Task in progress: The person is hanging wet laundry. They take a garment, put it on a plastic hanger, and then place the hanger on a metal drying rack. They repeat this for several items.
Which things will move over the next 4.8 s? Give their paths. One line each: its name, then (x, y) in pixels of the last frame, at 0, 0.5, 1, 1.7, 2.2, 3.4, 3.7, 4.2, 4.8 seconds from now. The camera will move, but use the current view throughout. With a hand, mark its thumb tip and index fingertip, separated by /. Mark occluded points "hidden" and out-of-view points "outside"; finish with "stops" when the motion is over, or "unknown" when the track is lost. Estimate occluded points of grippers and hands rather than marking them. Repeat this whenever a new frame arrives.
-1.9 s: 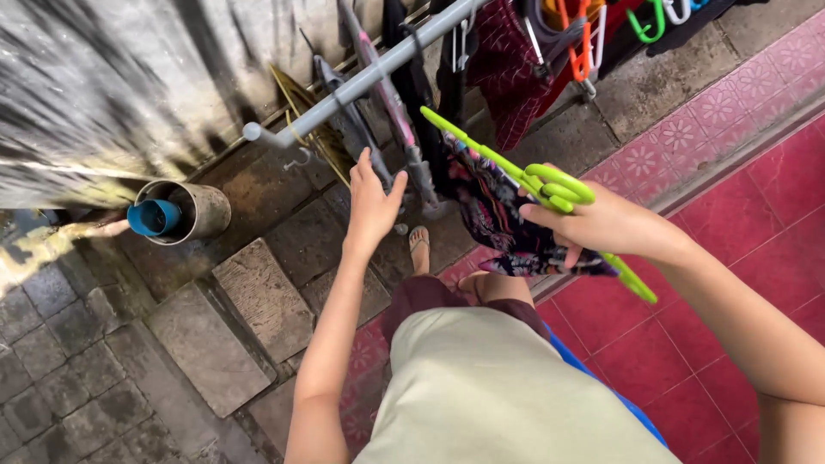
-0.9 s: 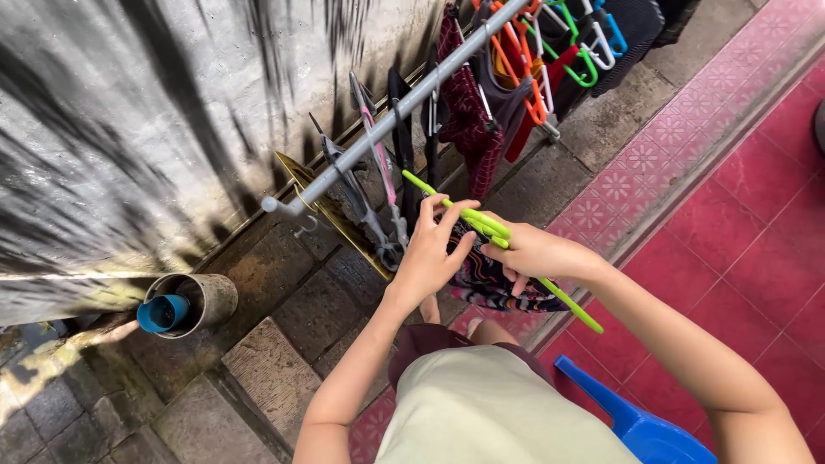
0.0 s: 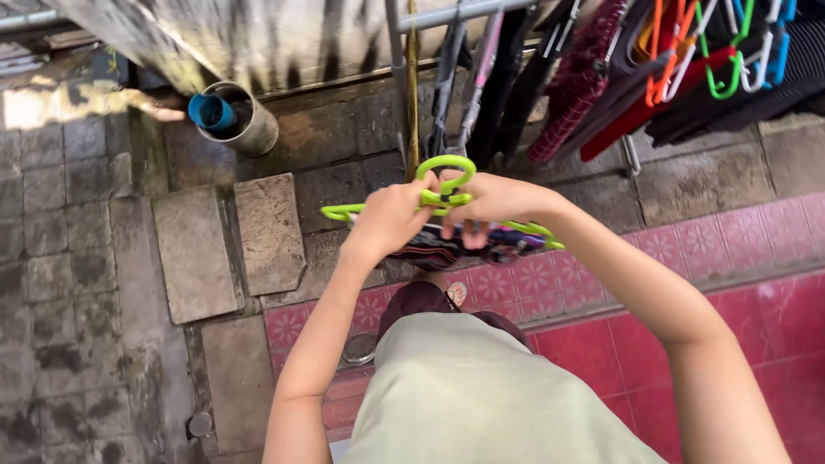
lime green hanger with floral garment: (445, 222) (376, 155) (419, 100) (519, 83) (569, 98) (590, 174) (507, 115) (455, 41) (454, 1)
gray striped garment on dark hanger: (445, 84) (445, 84) (444, 61) (491, 68) (544, 63) stops
gray printed garment on pink hanger: (480, 77) (480, 77) (479, 60) (535, 44) (588, 34) stops
black garment on dark hanger: (503, 84) (503, 84) (503, 84) outside outside hidden hidden hidden hidden
black garment on wire hanger: (535, 77) (535, 77) (535, 77) outside outside hidden hidden hidden hidden
maroon patterned garment on hanger: (580, 84) (580, 84) (580, 84) (604, 6) (616, 35) stops
left hand: (435, 206)/(433, 196) (381, 101)/(374, 95) (432, 46)/(445, 5) (526, 55)/(530, 9) (559, 76)/(568, 53) (572, 146)/(590, 115) (511, 101)/(521, 71) (464, 7)/outside outside
right hand: (453, 217)/(427, 186) (393, 95)/(388, 84) (450, 5)/outside outside outside (612, 133)/(608, 121) (516, 79)/(503, 75) (443, 74)/(436, 76) (449, 19)/outside

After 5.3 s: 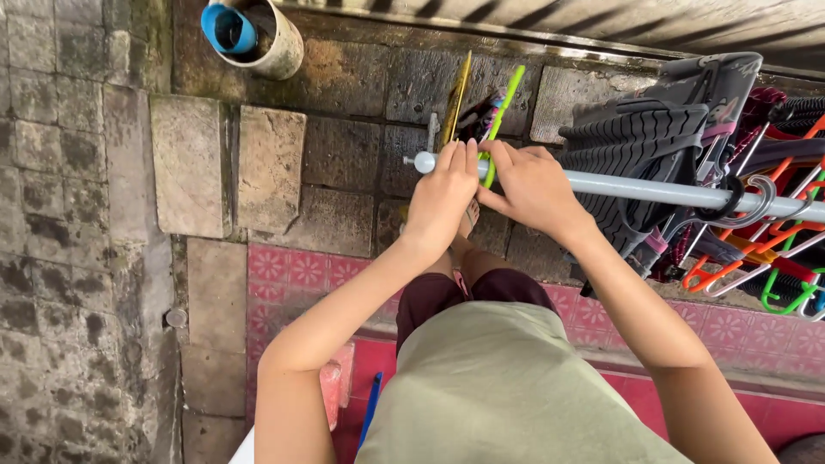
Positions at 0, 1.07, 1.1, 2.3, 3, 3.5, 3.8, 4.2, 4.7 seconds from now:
lime green hanger with floral garment: (490, 139) (487, 156) stops
gray striped garment on dark hanger: (625, 168) (625, 168) (625, 168) (625, 168) (625, 190) (580, 185) (542, 175) (522, 171) (534, 170)
gray printed garment on pink hanger: (696, 161) (696, 161) (696, 161) (696, 161) (695, 197) (707, 186) (700, 174) (695, 172) (704, 177)
left hand: (457, 165)/(467, 142) (472, 236)/(474, 223) (472, 238)/(472, 224) (545, 243)/(525, 224) (727, 228)/(776, 186) (643, 209)/(665, 167) (611, 208)/(628, 160) (578, 206)/(602, 151) (739, 234)/(807, 172)
right hand: (469, 186)/(482, 148) (505, 225)/(496, 226) (505, 226)/(496, 228) (563, 335)/(527, 293) (757, 232)/(778, 200) (683, 228)/(699, 179) (621, 201)/(620, 161) (603, 199)/(604, 161) (783, 229)/(822, 187)

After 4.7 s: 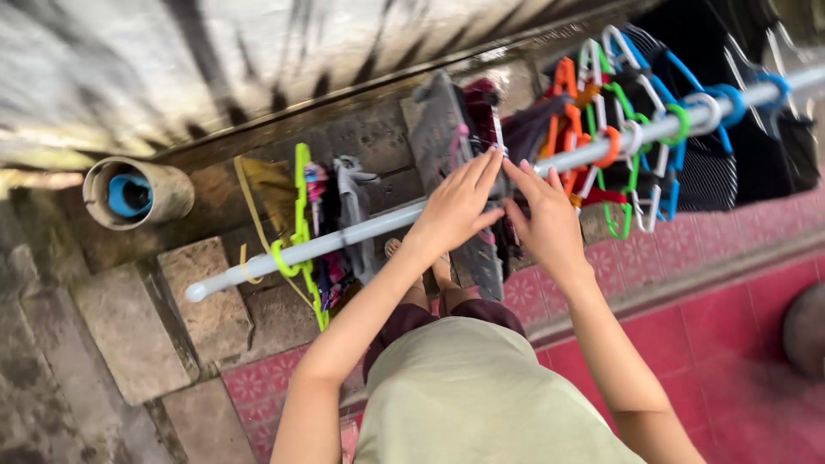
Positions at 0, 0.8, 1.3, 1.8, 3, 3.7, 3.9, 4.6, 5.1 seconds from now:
gray printed garment on pink hanger: (458, 180) (386, 208) (402, 207) stops
black garment on dark hanger: hidden (428, 167) (442, 161) (458, 160) (434, 173) (422, 172) (422, 165) (426, 182) (426, 182)
black garment on wire hanger: hidden (439, 183) (454, 190) (503, 179) (477, 182) (477, 182) (481, 189) (478, 170) (499, 170)
maroon patterned garment on hanger: (487, 142) (487, 142) (487, 142) (487, 142) (490, 163) (484, 155) (497, 163) (515, 168) (516, 166)
left hand: (499, 215)/(500, 153) (404, 245)/(405, 194) (423, 241)/(430, 183) (510, 217)/(509, 160) (461, 218)/(453, 185) (461, 220)/(445, 184) (496, 212)/(479, 150) (507, 190)/(524, 156) (530, 196)/(547, 143)
right hand: (506, 205)/(504, 165) (414, 221)/(403, 216) (440, 226)/(421, 210) (515, 206)/(508, 184) (493, 205)/(483, 185) (495, 206)/(483, 175) (537, 186)/(529, 144) (549, 184)/(537, 163) (580, 173)/(570, 146)

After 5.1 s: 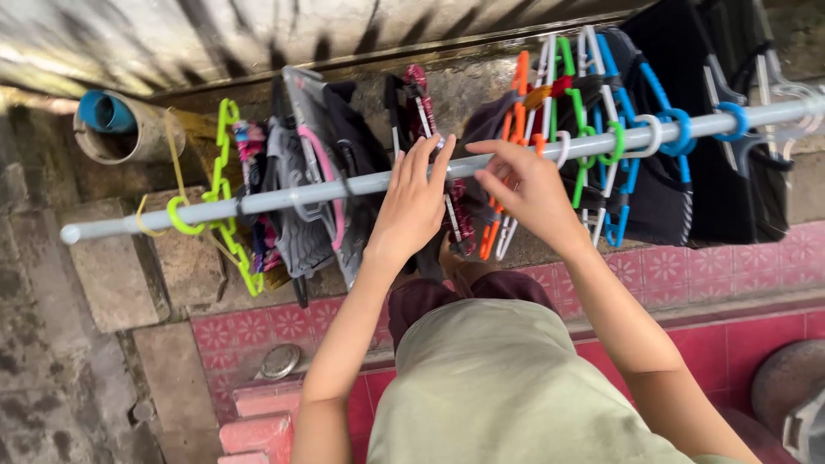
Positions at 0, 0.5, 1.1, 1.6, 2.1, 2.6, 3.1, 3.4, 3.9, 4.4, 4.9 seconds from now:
orange hanger with gray-purple garment: (505, 152) (506, 153) (486, 160) (482, 160) (483, 158) (482, 161) (477, 159) (472, 162) (471, 164) (474, 157) (474, 157)
white hanger with mustard garment: (531, 144) (534, 143) (520, 152) (515, 152) (520, 152) (520, 153) (516, 159) (505, 152) (496, 154) stops
green hanger with red garment: (571, 135) (571, 135) (571, 135) (571, 135) (571, 135) (571, 135) (571, 135) (571, 135) (571, 135) (556, 143) (538, 148)
left hand: (435, 195)/(451, 140) (534, 177)/(558, 125) (507, 185)/(520, 138) (503, 191)/(518, 147) (505, 190)/(520, 139) (505, 191)/(519, 142) (498, 189)/(511, 142) (487, 189)/(499, 147) (494, 195)/(509, 133) (544, 186)/(571, 126) (573, 188)/(609, 111)
right hand: (477, 178)/(469, 147) (553, 169)/(547, 142) (544, 170)/(542, 155) (530, 174)/(525, 142) (542, 172)/(536, 131) (548, 175)/(550, 140) (568, 167)/(573, 141) (538, 169)/(546, 165) (566, 170)/(569, 162) (590, 157)/(589, 138) (596, 174)/(613, 134)

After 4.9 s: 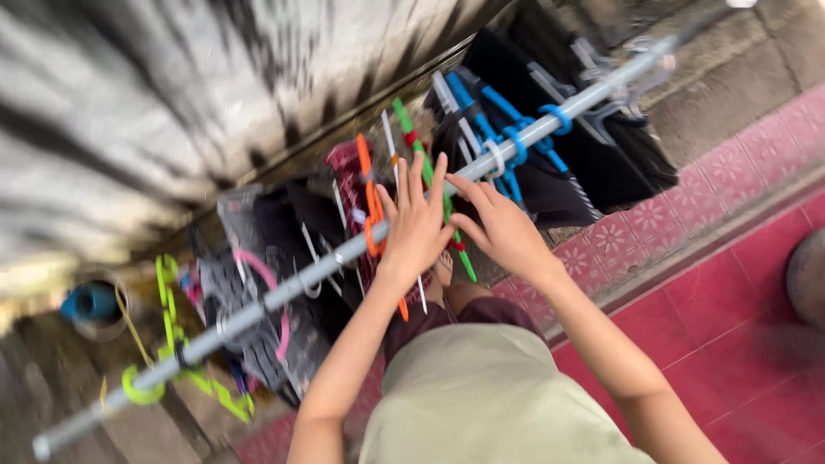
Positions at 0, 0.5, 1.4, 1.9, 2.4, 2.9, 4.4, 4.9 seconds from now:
black shirt on clear hanger: (561, 122) (561, 122) (561, 122) (561, 122) (561, 122) (561, 122) outside outside
left hand: (454, 225)/(444, 157) (568, 289)/(582, 246) outside (810, 378)/(787, 370) outside (652, 76)/(663, 50) outside (759, 403)/(772, 358)
right hand: (449, 216)/(449, 178) (535, 312)/(527, 268) outside outside outside (650, 151)/(665, 117) outside outside

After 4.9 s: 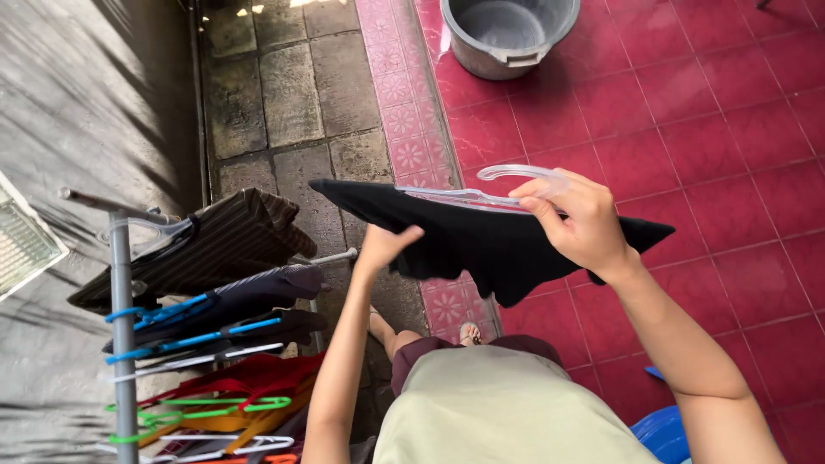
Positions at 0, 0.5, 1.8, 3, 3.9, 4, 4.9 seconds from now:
black shirt on clear hanger: (490, 232) (464, 247) (465, 257) (455, 269) (420, 191) (417, 212) (465, 184)
left hand: (421, 229)/(398, 201) (436, 278)/(416, 261) (396, 262)/(399, 255) (390, 271)/(390, 264) (380, 282)/(378, 280) (387, 282)/(382, 280) (454, 256)/(450, 243)
right hand: (518, 195)/(515, 200) (544, 223)/(541, 229) (533, 254)/(516, 255) (524, 253)/(495, 259) (508, 247)/(482, 256) (506, 252)/(488, 258) (428, 227)/(432, 178)

